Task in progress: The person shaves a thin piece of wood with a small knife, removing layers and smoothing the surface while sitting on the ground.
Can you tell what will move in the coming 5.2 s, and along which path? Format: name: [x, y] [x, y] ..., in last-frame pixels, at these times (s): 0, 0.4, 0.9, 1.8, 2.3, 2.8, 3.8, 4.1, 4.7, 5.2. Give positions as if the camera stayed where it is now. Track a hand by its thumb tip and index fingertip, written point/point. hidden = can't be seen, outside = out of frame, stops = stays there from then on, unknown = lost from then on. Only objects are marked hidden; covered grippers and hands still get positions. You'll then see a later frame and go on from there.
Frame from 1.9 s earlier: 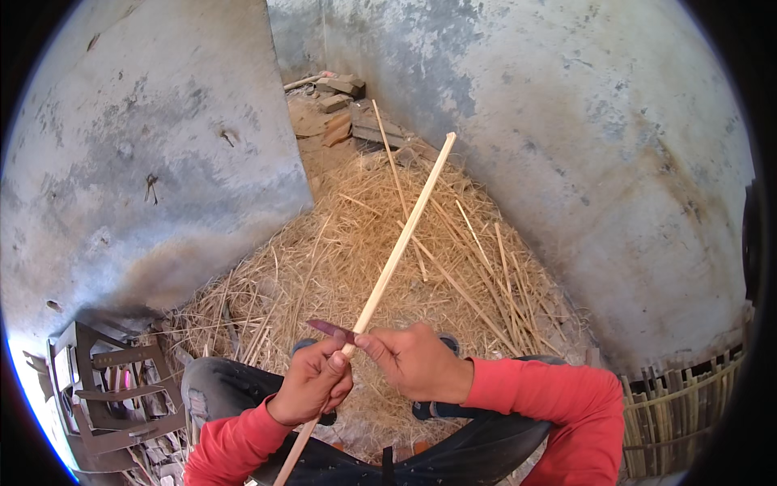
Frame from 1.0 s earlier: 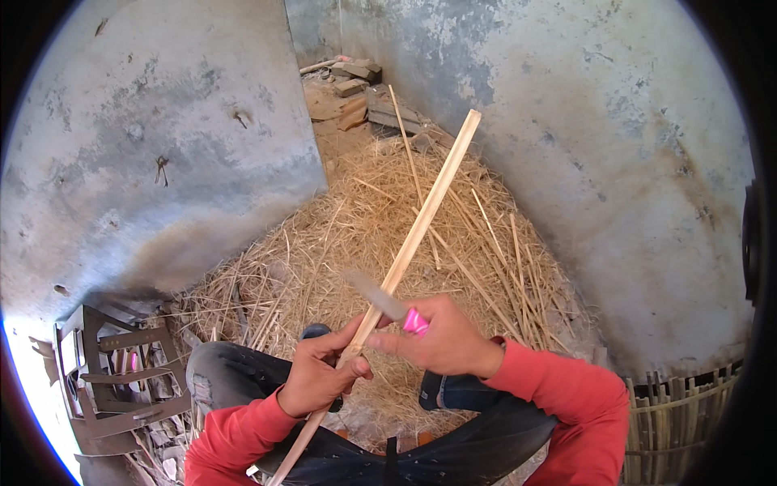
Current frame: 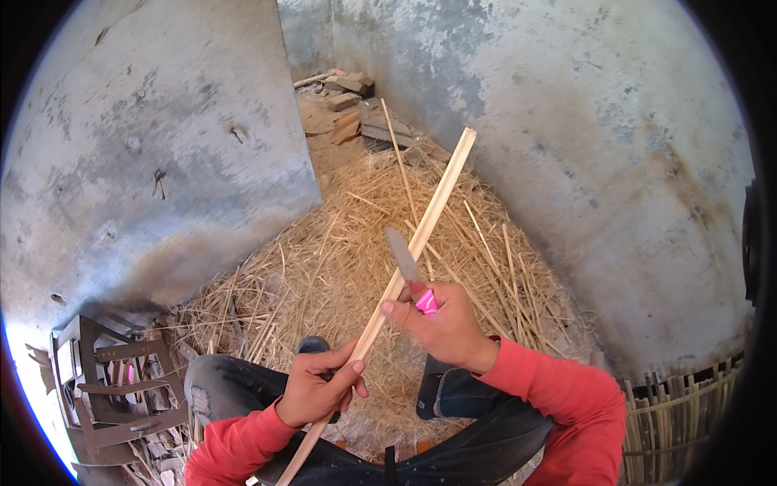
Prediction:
long pale bamboo strip: [380, 313] [407, 319] [402, 331] [390, 323] [371, 329] [365, 324] [375, 336] [360, 341] [346, 326] [343, 325]
small knife with pink handle: [416, 286] [510, 224] [521, 208] [489, 199] [411, 282] [398, 278] [452, 259] [400, 309] [395, 299] [432, 226]
left hand: [358, 365]/[366, 339] [360, 393]/[375, 384] [363, 388]/[384, 365] [353, 374]/[368, 344] [347, 367]/[362, 341] [343, 361]/[364, 340] [354, 366]/[363, 387] [341, 351]/[364, 354] [335, 343]/[348, 373] [329, 340]/[340, 376]
right hand: [388, 308]/[395, 315] [480, 214]/[479, 231] [513, 206]/[507, 230] [496, 210]/[488, 230] [419, 288]/[430, 305] [417, 276]/[418, 286] [461, 260]/[460, 270] [405, 319]/[417, 320] [384, 318]/[419, 315] [416, 246]/[447, 261]

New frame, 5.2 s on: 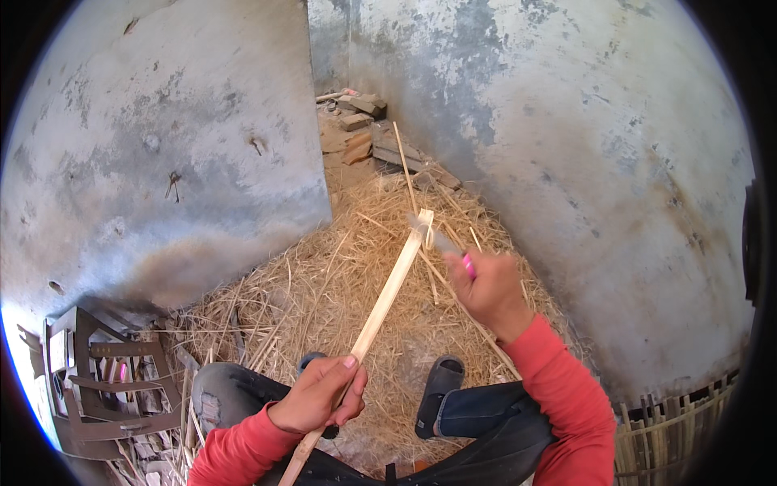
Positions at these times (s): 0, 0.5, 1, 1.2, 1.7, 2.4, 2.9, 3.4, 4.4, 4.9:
long pale bamboo strip: [364, 341] [375, 357] [362, 354] [373, 347] [363, 358] [370, 363] [366, 360] [370, 363] [367, 362] [379, 367]
small knife with pink handle: [453, 252] [434, 292] [420, 313] [385, 364] [501, 228] [408, 341] [468, 248] [466, 259] [395, 322] [460, 281]
left hand: [350, 355]/[359, 390] [351, 372]/[339, 410] [345, 360]/[342, 400] [353, 362]/[348, 398] [343, 367]/[333, 406] [354, 367]/[344, 405] [345, 373]/[320, 410] [353, 367]/[346, 402] [353, 361]/[349, 394] [362, 371]/[361, 406]
right hand: [438, 269]/[464, 285] [433, 289]/[455, 306] [418, 325]/[440, 338] [380, 368]/[415, 370] [500, 240]/[507, 271] [398, 356]/[429, 358] [471, 256]/[478, 283] [472, 270]/[468, 281] [405, 328]/[415, 336] [431, 297]/[445, 303]

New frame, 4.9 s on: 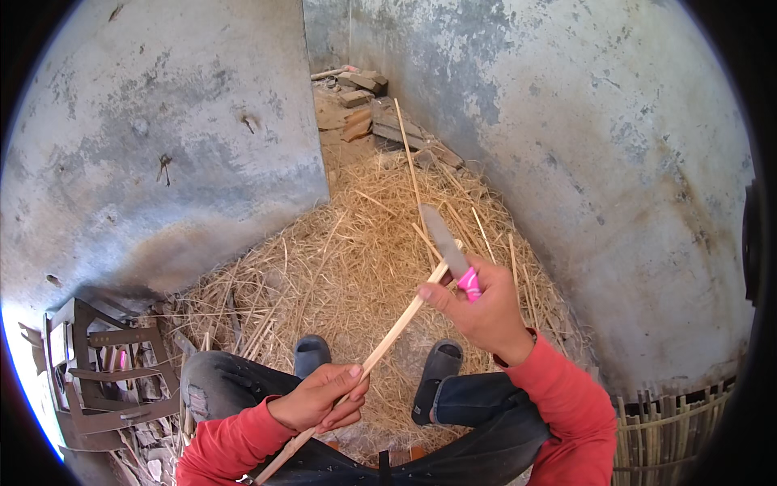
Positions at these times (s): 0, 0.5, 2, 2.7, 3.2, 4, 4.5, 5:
long pale bamboo strip: [371, 360] [441, 341] [376, 329] [375, 324] [373, 319] [369, 318] [383, 325] [420, 308]
small knife with pink handle: [460, 269] [559, 221] [378, 312] [383, 310] [381, 297] [374, 308] [417, 279] [477, 233]
left hand: [354, 363]/[352, 399] [373, 403]/[395, 399] [349, 351]/[379, 341] [342, 352]/[375, 342] [339, 347]/[373, 337] [339, 345]/[373, 334] [349, 350]/[381, 342] [356, 372]/[380, 372]
right hand: [428, 285]/[443, 292] [537, 212]/[535, 238] [389, 312]/[399, 327] [389, 319]/[392, 333] [383, 324]/[375, 321] [383, 318]/[380, 329] [397, 284]/[406, 313] [482, 236]/[470, 261]

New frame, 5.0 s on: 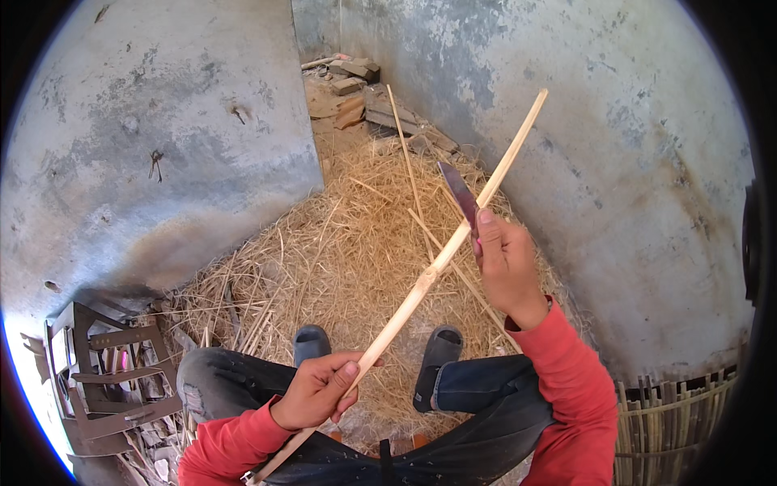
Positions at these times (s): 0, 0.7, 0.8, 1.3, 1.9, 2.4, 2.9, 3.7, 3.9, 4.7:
long pale bamboo strip: [416, 294] [406, 289] [407, 287] [346, 281] [412, 286] [405, 288] [399, 289] [403, 285] [404, 280] [405, 270]
small knife with pink handle: [472, 216] [459, 232] [468, 239] [402, 321] [472, 221] [460, 221] [425, 249] [451, 254] [439, 262] [457, 246]
left hand: [353, 362]/[377, 361] [345, 354]/[376, 360] [347, 354]/[376, 359] [325, 327]/[351, 328] [348, 355]/[378, 357] [341, 355]/[371, 355] [339, 357]/[370, 356] [346, 357]/[369, 354] [346, 357]/[369, 350] [337, 354]/[366, 352]
right hand: [477, 219]/[466, 246] [453, 247]/[455, 280] [444, 258]/[448, 269] [400, 323]/[412, 317] [476, 229]/[474, 252] [462, 231]/[460, 256] [441, 253]/[435, 271] [426, 275]/[433, 270] [421, 281]/[430, 274] [422, 263]/[427, 255]

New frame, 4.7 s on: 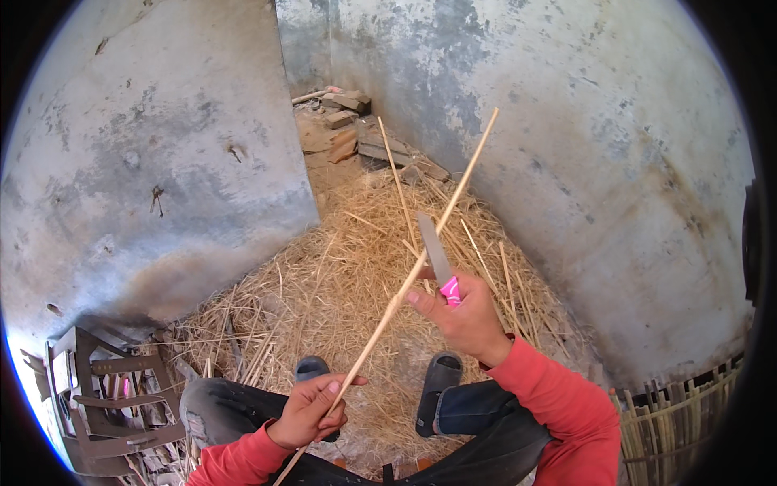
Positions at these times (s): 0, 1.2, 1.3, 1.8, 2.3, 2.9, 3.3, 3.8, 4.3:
long pale bamboo strip: [397, 301] [427, 299] [425, 300] [419, 300] [423, 298] [408, 310] [402, 315] [397, 316] [384, 311]
small knife with pink handle: [444, 277] [456, 265] [454, 265] [449, 270] [449, 270] [440, 281] [424, 300] [422, 287] [388, 327]
left hand: [335, 382]/[364, 380] outside outside outside outside [368, 386]/[354, 332] [374, 392]/[374, 348] [369, 396]/[369, 353] [361, 390]/[364, 346]
right hand: [412, 295]/[417, 287] [428, 277]/[444, 301] [428, 276]/[445, 301] [425, 280]/[436, 301] [423, 279]/[432, 304] [416, 295]/[424, 315] [404, 315]/[408, 322] [430, 297]/[441, 313] [399, 325]/[411, 340]

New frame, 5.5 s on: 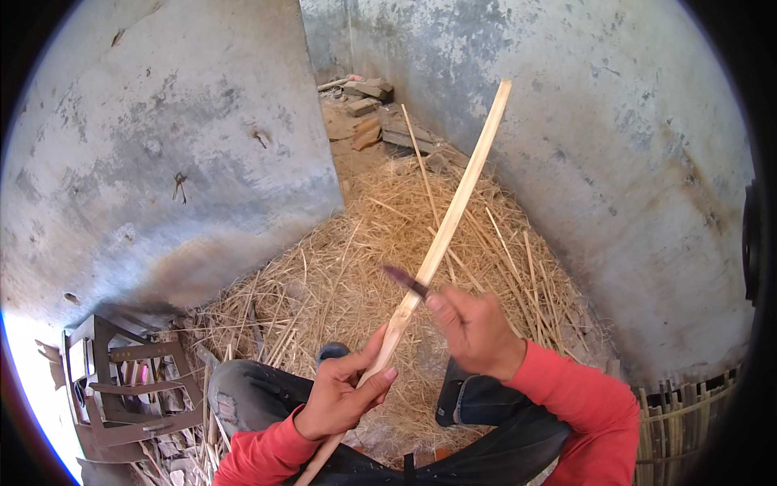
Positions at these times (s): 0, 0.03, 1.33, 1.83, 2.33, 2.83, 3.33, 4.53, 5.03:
long pale bamboo strip: [414, 295] [417, 293] [416, 300] [421, 307] [410, 300] [417, 314] [417, 316] [411, 310] [421, 313]
small knife with pink handle: [425, 293] [434, 277] [446, 301] [444, 306] [455, 270] [427, 296] [413, 323] [440, 304] [437, 310]
left hand: [394, 377]/[389, 329] [395, 377]/[389, 329] [394, 380]/[388, 333] [398, 378]/[393, 336] [392, 379]/[390, 347] [396, 378]/[397, 349] [393, 380]/[394, 355] [391, 370]/[382, 344] [396, 375]/[389, 349]
right hand: [440, 296]/[450, 315] [446, 287]/[455, 307] [422, 325]/[422, 317] [422, 330]/[424, 327] [462, 271]/[464, 293] [436, 304]/[445, 316] [420, 322]/[430, 350] [424, 335]/[427, 327] [428, 332]/[429, 332]

